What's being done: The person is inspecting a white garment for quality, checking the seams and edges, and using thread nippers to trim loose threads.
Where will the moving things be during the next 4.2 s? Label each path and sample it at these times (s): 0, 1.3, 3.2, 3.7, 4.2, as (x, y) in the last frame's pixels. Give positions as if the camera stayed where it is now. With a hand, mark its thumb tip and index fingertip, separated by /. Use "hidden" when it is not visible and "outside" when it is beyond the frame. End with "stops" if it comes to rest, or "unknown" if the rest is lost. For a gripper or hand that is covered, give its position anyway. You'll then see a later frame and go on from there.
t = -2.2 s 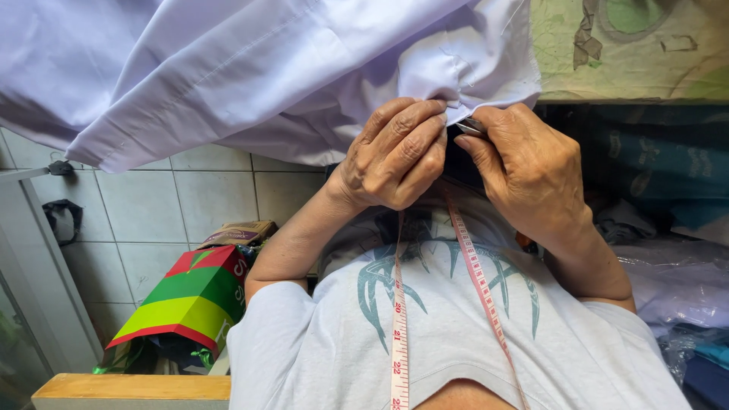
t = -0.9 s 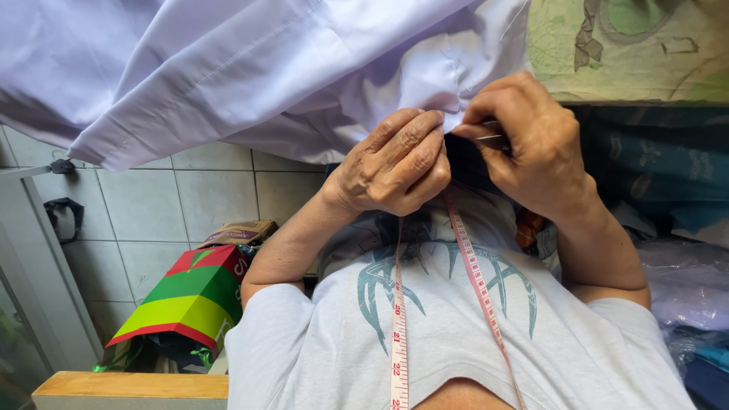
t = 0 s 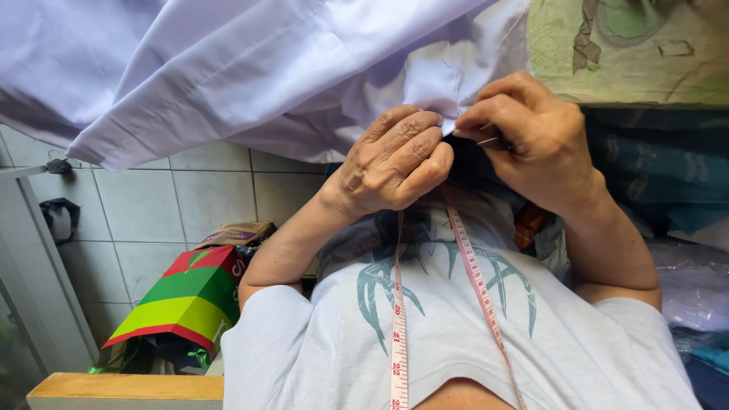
white garment: (285, 68) (302, 70) (274, 69) (196, 69) (174, 67)
black metal thread nippers: (490, 138) (564, 121) (601, 80) hidden hidden
left hand: (440, 140)/(439, 156) (399, 96)/(394, 31) (456, 83)/(449, 62) (252, 148)/(250, 121) (158, 109)/(151, 80)
right hand: (474, 118)/(464, 120) (575, 95)/(543, 88) (517, 76)/(539, 57) unknown

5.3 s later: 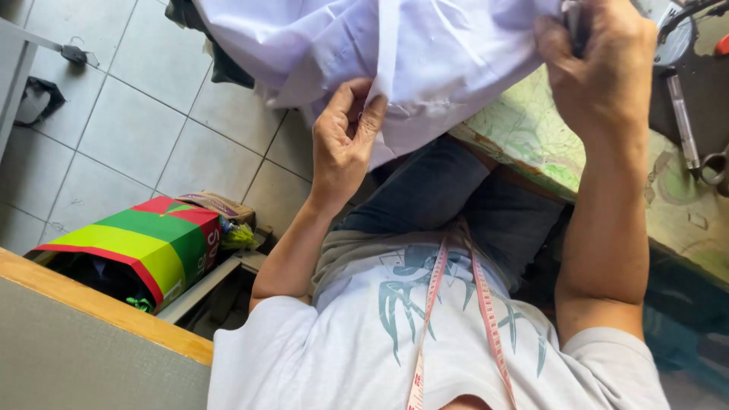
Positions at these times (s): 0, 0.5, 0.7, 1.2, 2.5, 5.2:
white garment: (382, 57) (405, 64) (402, 66) (410, 77) (415, 86) (427, 35)
black metal thread nippers: (573, 23) (558, 66) (573, 62) (610, 78) (447, 147) hidden
left hand: (383, 102)/(386, 91) (358, 78)/(365, 77) (376, 103)/(366, 87) (417, 128)/(400, 125) (427, 145)/(409, 145) (319, 96)/(327, 76)
right hand: (548, 21)/(578, 49) (515, 55)/(527, 42) (532, 53)/(548, 53) (573, 49)/(616, 35) (446, 150)/(449, 140) (630, 28)/(631, 23)

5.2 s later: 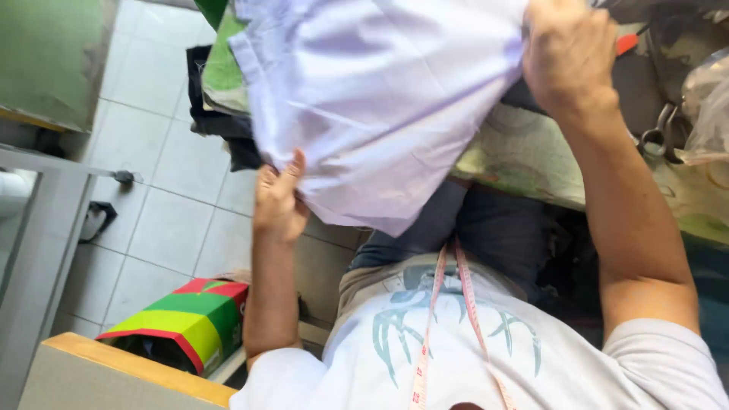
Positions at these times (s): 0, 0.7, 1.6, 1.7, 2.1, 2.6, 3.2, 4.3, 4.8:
white garment: (376, 97) (385, 147) (390, 150) (393, 153) stops
black metal thread nippers: hidden (476, 132) (480, 151) (456, 171) (433, 179) (428, 175) (429, 182) stops
left hand: (302, 159)/(305, 143) (334, 205)/(328, 201) (401, 178)/(379, 161) (402, 183)/(394, 171) (403, 192)/(406, 176) (414, 180)/(400, 164) (413, 198)/(415, 182) (418, 187)/(408, 176) (428, 186)/(409, 175)
right hand: (537, 52)/(537, 49) (476, 128)/(462, 111) (463, 150)/(468, 152) (442, 172)/(448, 168) (424, 179)/(428, 175) (426, 176)/(427, 171) (427, 184)/(428, 185) stops

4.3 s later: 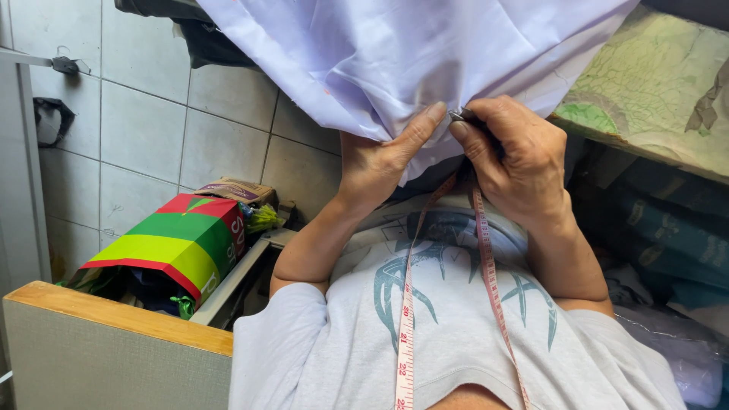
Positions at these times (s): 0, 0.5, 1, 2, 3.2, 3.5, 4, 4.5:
black metal thread nippers: (468, 118) (464, 115) (482, 113) (483, 117) (485, 115) (487, 117) (487, 124) (486, 124)
left hand: (446, 119)/(432, 100) (461, 119)/(433, 96) (382, 113)/(439, 112) (441, 136)/(440, 109) (462, 119)/(451, 96) (459, 116)/(448, 86) (459, 123)/(453, 103) (459, 128)/(454, 110)
right hand: (456, 121)/(462, 117) (462, 120)/(460, 117) (476, 115)/(484, 103) (479, 118)/(484, 108) (487, 125)/(484, 122) (477, 124)/(485, 115) stops

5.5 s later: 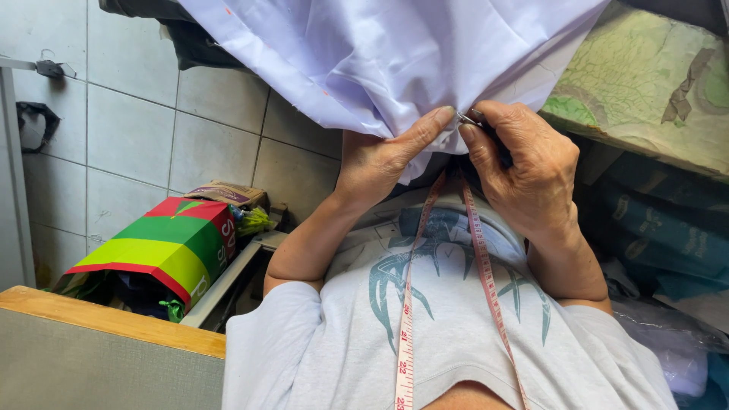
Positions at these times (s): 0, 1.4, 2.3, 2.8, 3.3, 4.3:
black metal thread nippers: (472, 120) (467, 117) (474, 129) (468, 127) (474, 135) (473, 137)
left hand: (464, 115)/(443, 106) (468, 112)/(430, 98) (468, 130)/(434, 116) (467, 133)/(438, 115) (462, 134)/(436, 122) (464, 139)/(444, 124)
right hand: (463, 125)/(466, 113) (464, 126)/(463, 121) (463, 137)/(467, 126) (465, 132)/(464, 128) (459, 139)/(461, 129) (458, 140)/(462, 132)

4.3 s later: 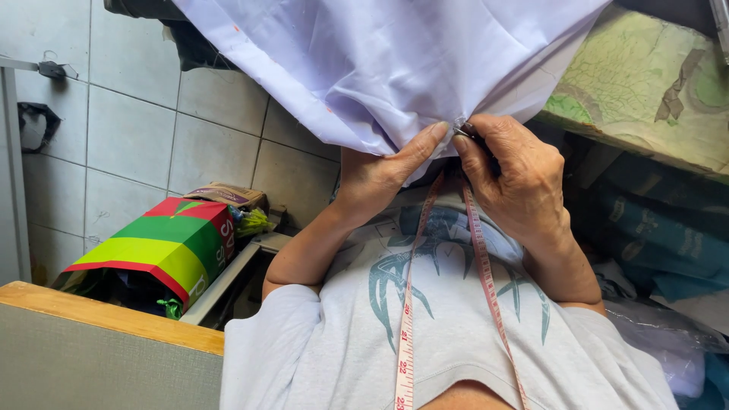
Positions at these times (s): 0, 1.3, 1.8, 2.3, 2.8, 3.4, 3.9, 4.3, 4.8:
left hand: (462, 135)/(442, 121) (451, 133)/(433, 114) (443, 131)/(439, 112) (458, 143)/(433, 118) (446, 146)/(428, 125) (453, 134)/(436, 121) (452, 141)/(435, 128) stops

